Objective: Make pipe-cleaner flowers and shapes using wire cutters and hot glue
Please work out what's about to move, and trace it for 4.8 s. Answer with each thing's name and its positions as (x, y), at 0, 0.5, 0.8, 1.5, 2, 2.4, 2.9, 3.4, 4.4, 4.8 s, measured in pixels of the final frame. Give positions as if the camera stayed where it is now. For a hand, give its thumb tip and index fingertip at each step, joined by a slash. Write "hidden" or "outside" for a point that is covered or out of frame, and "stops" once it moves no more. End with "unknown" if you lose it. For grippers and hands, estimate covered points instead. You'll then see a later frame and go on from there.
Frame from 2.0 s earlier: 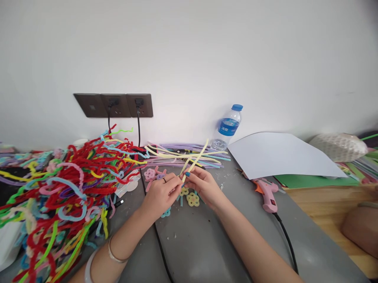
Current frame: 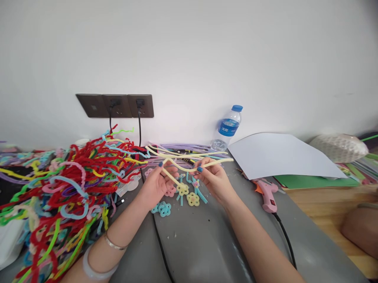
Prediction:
pale yellow pipe cleaner: (189, 170) (181, 178) (182, 179) (184, 177) (190, 202) (176, 187) (182, 190) (203, 201) (204, 200) (210, 199)
left hand: (169, 165)/(173, 165) (178, 172)/(178, 174) (179, 174)/(179, 175) (172, 169)/(173, 178) (187, 184)/(188, 189) (172, 172)/(171, 175) (174, 175)/(173, 179) (180, 181)/(181, 184) (186, 187)/(186, 191) (188, 188)/(189, 192)
right hand: (197, 166)/(200, 169) (184, 178)/(187, 180) (183, 180)/(183, 182) (186, 177)/(185, 178) unknown

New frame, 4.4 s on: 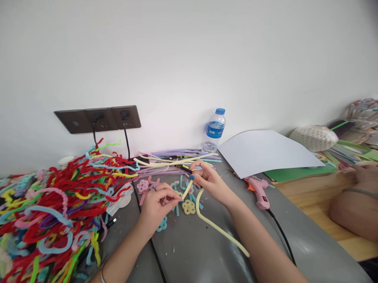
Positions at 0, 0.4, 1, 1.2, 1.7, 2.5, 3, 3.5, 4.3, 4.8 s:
pale yellow pipe cleaner: (198, 209) (204, 207) (188, 201) (183, 197) (181, 187) (186, 184) (184, 178) (184, 177) (176, 177) (181, 176)
left hand: (180, 197)/(180, 201) (181, 198)/(183, 202) (189, 209)/(185, 207) (187, 204)/(183, 200) (176, 194)/(178, 200) (177, 198)/(182, 199) (173, 195)/(175, 200) (175, 193)/(179, 194) (173, 192)/(177, 195) (146, 172)/(153, 171)
right hand: (192, 173)/(192, 171) (193, 176)/(197, 178) (190, 170)/(193, 174) (192, 168)/(192, 168) (186, 175)/(187, 178) (189, 173)/(189, 175) (180, 184)/(181, 185) (182, 182)/(181, 183) (177, 183)/(178, 186) (184, 179)/(184, 179)

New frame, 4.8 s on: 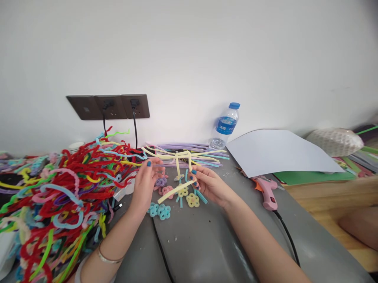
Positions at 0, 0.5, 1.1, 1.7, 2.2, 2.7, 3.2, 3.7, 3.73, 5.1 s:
pale yellow pipe cleaner: (188, 169) (177, 183) (170, 180) (170, 181) (167, 180) (169, 179) (177, 171) (180, 169) (180, 169) (184, 169)
left hand: (153, 162)/(160, 162) (181, 178)/(177, 181) (175, 174)/(175, 177) (176, 175)/(174, 180) (175, 174)/(176, 180) (178, 177)/(182, 176) (175, 176)/(173, 175) (180, 183)/(176, 183) (180, 184)/(176, 184) (182, 181)/(177, 181)
right hand: (191, 171)/(191, 172) (181, 182)/(181, 184) (183, 182)/(182, 184) (182, 181)/(180, 180) (184, 180)/(181, 182) (180, 184)/(181, 187) (181, 177)/(185, 181) (180, 179)/(183, 181) (180, 178)/(183, 181) (195, 168)/(195, 167)

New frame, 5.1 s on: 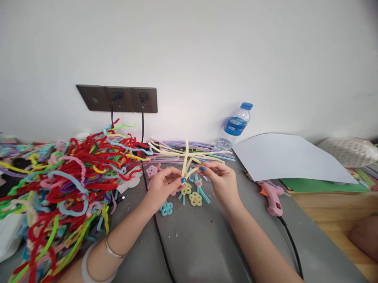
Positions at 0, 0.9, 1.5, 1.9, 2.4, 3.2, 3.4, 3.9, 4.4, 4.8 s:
pale yellow pipe cleaner: (190, 167) (192, 166) (189, 167) (190, 168) (190, 174) (188, 175) (189, 167) (185, 168) (176, 165) (173, 164)
right hand: (201, 167)/(201, 165) (202, 165)/(204, 162) (205, 163)/(204, 160) (206, 164)/(203, 159) (204, 171)/(193, 165) (191, 172)/(188, 174) (187, 175)/(186, 177) (189, 175)/(188, 177) (189, 177)/(185, 180) (187, 179)/(187, 181)

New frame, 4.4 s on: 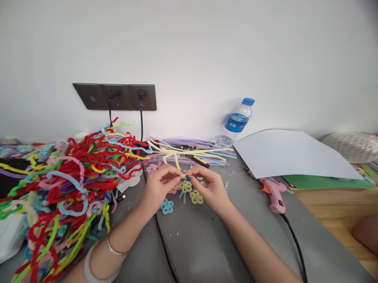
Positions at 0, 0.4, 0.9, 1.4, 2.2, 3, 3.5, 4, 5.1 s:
pale yellow pipe cleaner: (176, 164) (173, 163) (176, 159) (177, 158) (179, 159) (189, 169) (189, 169) (190, 169) (191, 167)
left hand: (182, 177)/(183, 177) (183, 176)/(182, 180) (183, 174)/(182, 174) (180, 171)/(176, 177) (179, 168)/(175, 174) (185, 182)/(177, 190) (185, 183)/(184, 170) (183, 180)/(182, 174) (188, 178)/(180, 176)
right hand: (189, 176)/(185, 178) (188, 177)/(188, 179) (188, 174)/(190, 176) (186, 178)/(185, 179) (182, 180)/(183, 182) (195, 169)/(195, 171) (198, 165)/(198, 167) (199, 165)/(199, 167) (201, 162)/(202, 162)

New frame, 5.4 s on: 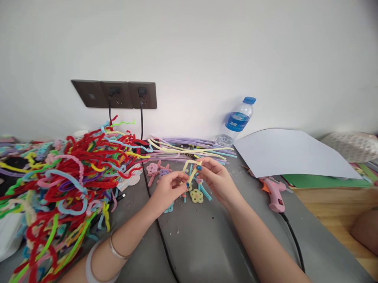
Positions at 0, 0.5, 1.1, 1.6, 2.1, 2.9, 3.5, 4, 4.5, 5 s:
pale yellow pipe cleaner: (191, 169) (190, 170) (192, 166) (189, 170) (192, 173) (184, 168) (191, 167) (186, 165) (183, 177) (187, 172)
left hand: (192, 185)/(189, 180) (190, 187)/(192, 184) (190, 177)/(187, 176) (190, 176)/(184, 177) (197, 188)/(190, 188) (193, 181)/(188, 180) (189, 182)/(187, 180) (175, 169)/(176, 163) (185, 181)/(187, 174) (184, 175)/(185, 172)
right hand: (197, 165)/(197, 163) (195, 166)/(196, 163) (193, 168)/(192, 169) (196, 165)/(190, 163) (194, 168)/(191, 167) (186, 178)/(188, 177) (190, 171)/(191, 175) (192, 175)/(191, 177) (194, 174)/(191, 176) (196, 168)/(196, 169)

